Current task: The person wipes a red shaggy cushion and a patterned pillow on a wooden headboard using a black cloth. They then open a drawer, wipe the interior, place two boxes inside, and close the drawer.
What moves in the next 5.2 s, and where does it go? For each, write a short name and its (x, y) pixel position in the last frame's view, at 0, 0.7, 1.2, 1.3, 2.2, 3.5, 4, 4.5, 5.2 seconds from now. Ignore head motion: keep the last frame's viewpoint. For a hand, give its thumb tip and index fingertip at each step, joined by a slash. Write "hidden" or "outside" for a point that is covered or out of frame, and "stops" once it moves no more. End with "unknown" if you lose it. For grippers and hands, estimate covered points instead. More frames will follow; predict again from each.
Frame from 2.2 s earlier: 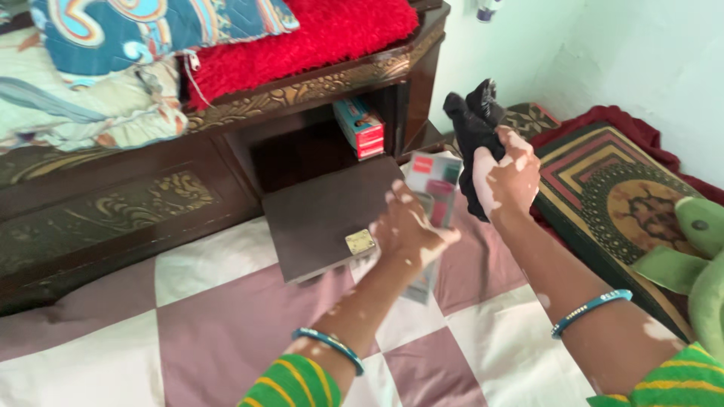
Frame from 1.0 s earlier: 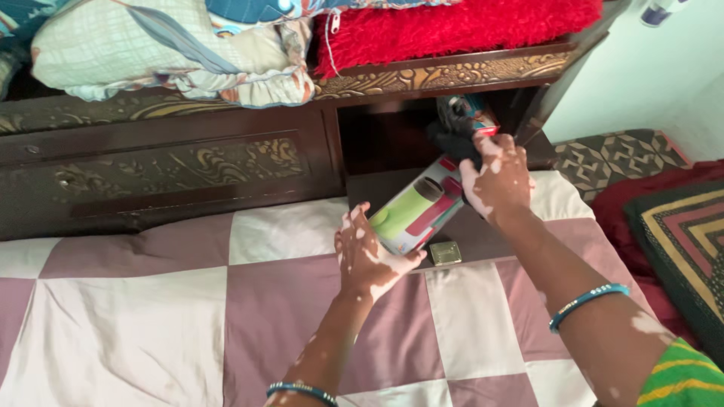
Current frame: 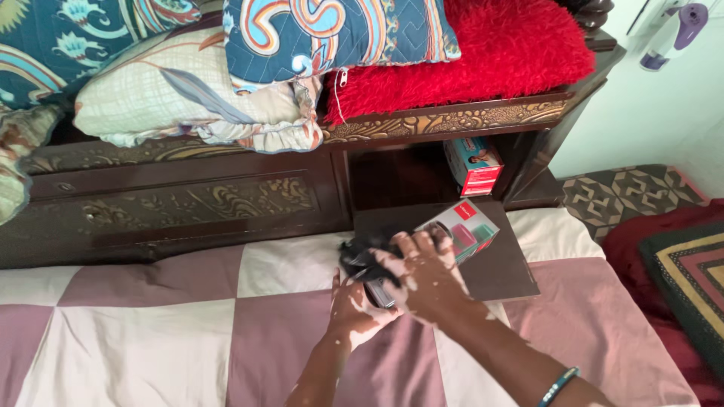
black cloth: (364, 257) (390, 227) (399, 202) (435, 185) (318, 209) (451, 176) (339, 231) (463, 195) (462, 193)
long gray bottle box: (436, 246) (424, 240) (406, 237) (402, 237) (390, 191) (401, 233) (411, 219) (400, 228) (402, 245)
left hand: (402, 310)/(367, 260) (394, 304)/(358, 253) (384, 298)/(349, 245) (387, 292)/(355, 244) (358, 260)/(327, 223) (358, 272)/(337, 219) (333, 252)/(341, 255) (340, 237)/(347, 244) (394, 270)/(374, 225)
right hand: (387, 283)/(377, 250) (396, 256)/(405, 223) (415, 228)/(415, 204) (442, 204)/(448, 184) (354, 236)/(327, 200) (468, 196)/(464, 174) (363, 261)/(344, 231) (469, 200)/(476, 179) (463, 194)/(459, 184)

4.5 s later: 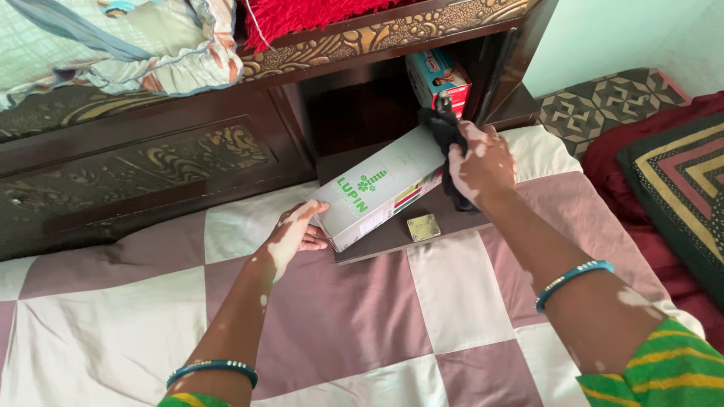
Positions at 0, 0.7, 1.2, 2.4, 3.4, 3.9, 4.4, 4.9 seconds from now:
black cloth: (448, 145) (444, 141) (452, 145) (418, 120) (390, 134) (410, 239) (436, 230) (466, 198)
long gray bottle box: (382, 187) (383, 204) (387, 223) (358, 188) (346, 191) (348, 192) (354, 176) (370, 161)
left hand: (317, 202)/(328, 209) (376, 231)/(353, 186) (357, 244)/(356, 207) (357, 217)/(347, 198) (351, 226)/(344, 200) (353, 230)/(345, 202) (364, 207)/(369, 198) (369, 157)/(358, 177)
right hand: (454, 150)/(460, 126) (445, 142)/(441, 132) (457, 134)/(449, 134) (429, 116)/(426, 88) (395, 124)/(412, 101) (399, 220)/(398, 208) (437, 218)/(439, 210) (474, 176)/(473, 174)

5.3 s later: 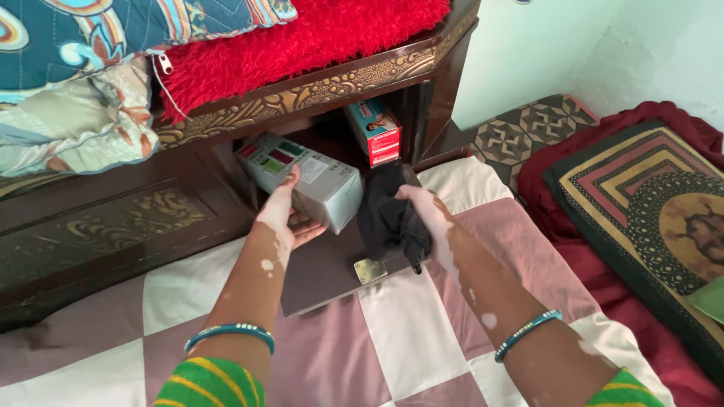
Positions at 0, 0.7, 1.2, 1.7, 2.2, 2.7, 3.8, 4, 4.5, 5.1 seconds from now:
black cloth: (390, 217) (386, 189) (388, 180) (390, 179) (390, 178) (386, 176) (372, 158) (366, 162) (380, 150) (330, 199)
long gray bottle box: (301, 179) (312, 129) (309, 111) (313, 123) (314, 123) (307, 118) (313, 110) (310, 108) (277, 164) (277, 164)
left hand: (298, 166)/(307, 196) (306, 129)/(314, 148) (312, 128)/(321, 144) (312, 137)/(319, 147) (315, 131)/(318, 166) (310, 114)/(311, 141) (293, 118)/(298, 121) (301, 113)/(303, 115) (329, 151)/(328, 138) (256, 245)/(262, 230)
right hand: (394, 195)/(394, 194) (395, 165)/(392, 168) (392, 164)/(387, 169) (396, 163)/(390, 170) (397, 163)/(390, 171) (393, 161)/(387, 165) (378, 144)/(375, 148) (371, 145)/(365, 149) (382, 139)/(383, 134) (340, 227)/(339, 198)

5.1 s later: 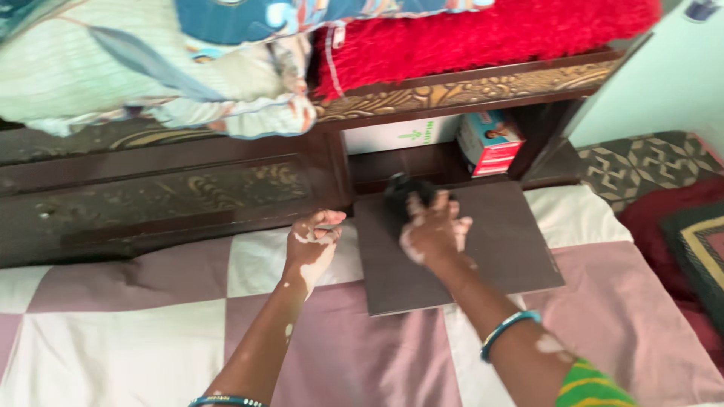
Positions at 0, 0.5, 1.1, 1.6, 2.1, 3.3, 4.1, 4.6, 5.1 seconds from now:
black cloth: (407, 197) (357, 248) (385, 268) (454, 265) (477, 317) (535, 274) (380, 297) (469, 218) (505, 256)
left hand: (334, 233)/(342, 218) (319, 250)/(330, 235) (353, 274)/(357, 263) (370, 287)/(377, 277) (396, 284)/(401, 272) (406, 289)/(409, 278) (355, 276)/(365, 259) (362, 283)/(376, 270) (372, 286)/(386, 275)
right hand: (414, 228)/(417, 197) (384, 286)/(360, 253) (411, 296)/(389, 277) (485, 288)/(447, 267) (499, 310)/(489, 296) (543, 302)/(533, 271) (399, 314)/(377, 309) (496, 263)/(464, 214) (516, 283)/(511, 249)

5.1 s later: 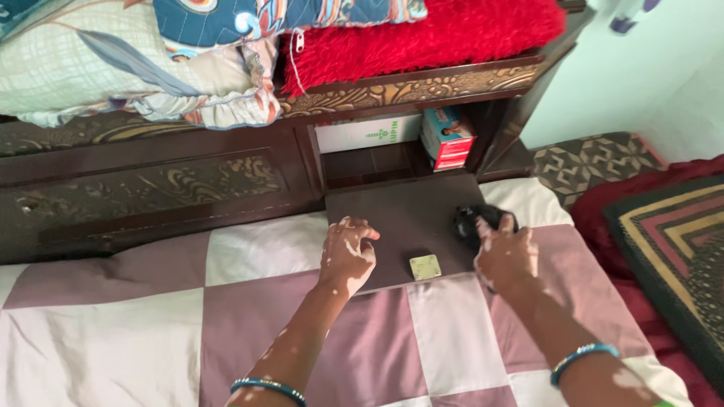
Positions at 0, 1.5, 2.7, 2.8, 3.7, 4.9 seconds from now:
black cloth: (477, 224) (404, 296) (400, 205) (399, 202) (385, 153) (447, 175)
brown wooden cabinet door: (409, 232) (409, 232) (422, 155) (419, 152) (399, 146) (404, 134)
small metal key: hidden hidden hidden hidden (387, 106) (408, 119)
left hand: (362, 247)/(374, 238) (375, 275)/(374, 222) (361, 176)/(363, 160) (362, 180)/(363, 162) (355, 173)/(361, 141) (404, 123)/(415, 124)
right hand: (487, 246)/(482, 218) (416, 286)/(396, 275) (419, 196)/(402, 162) (415, 193)/(397, 156) (410, 181)/(385, 140) (470, 170)/(463, 151)

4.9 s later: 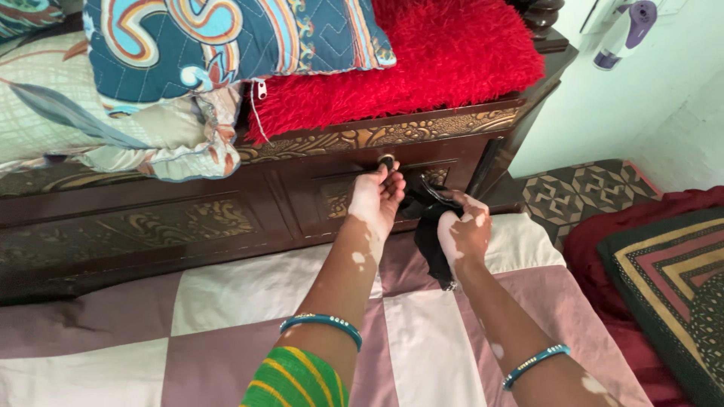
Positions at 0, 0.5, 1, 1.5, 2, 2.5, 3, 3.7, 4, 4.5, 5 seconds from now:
black cloth: (430, 224) (431, 219) (430, 218) (432, 213) (465, 182) (369, 191) (365, 194) (400, 231) (439, 230) (281, 259) (202, 248)
small metal key: (387, 165) (376, 154) (379, 159) (383, 164) (384, 169) (384, 169) (384, 169) (384, 169) (384, 169) (384, 169) hidden
left hand: (383, 166)/(395, 167) (388, 159)/(368, 149) (386, 170)/(395, 169) (377, 167)/(389, 173) (399, 226)/(394, 234) (324, 232)/(313, 220) (341, 240)/(333, 228) (367, 243)/(360, 233) (329, 255)/(321, 246) (244, 299)/(235, 285) (173, 308)/(153, 285)
right hand: (454, 220)/(446, 198) (456, 216)/(447, 194) (453, 211)/(443, 187) (462, 209)/(461, 186) (489, 196)/(490, 163) (382, 221)/(376, 182) (392, 208)/(366, 173) (428, 219)/(430, 186) (465, 214)/(479, 187) (295, 233)/(299, 216) (226, 238)/(220, 228)

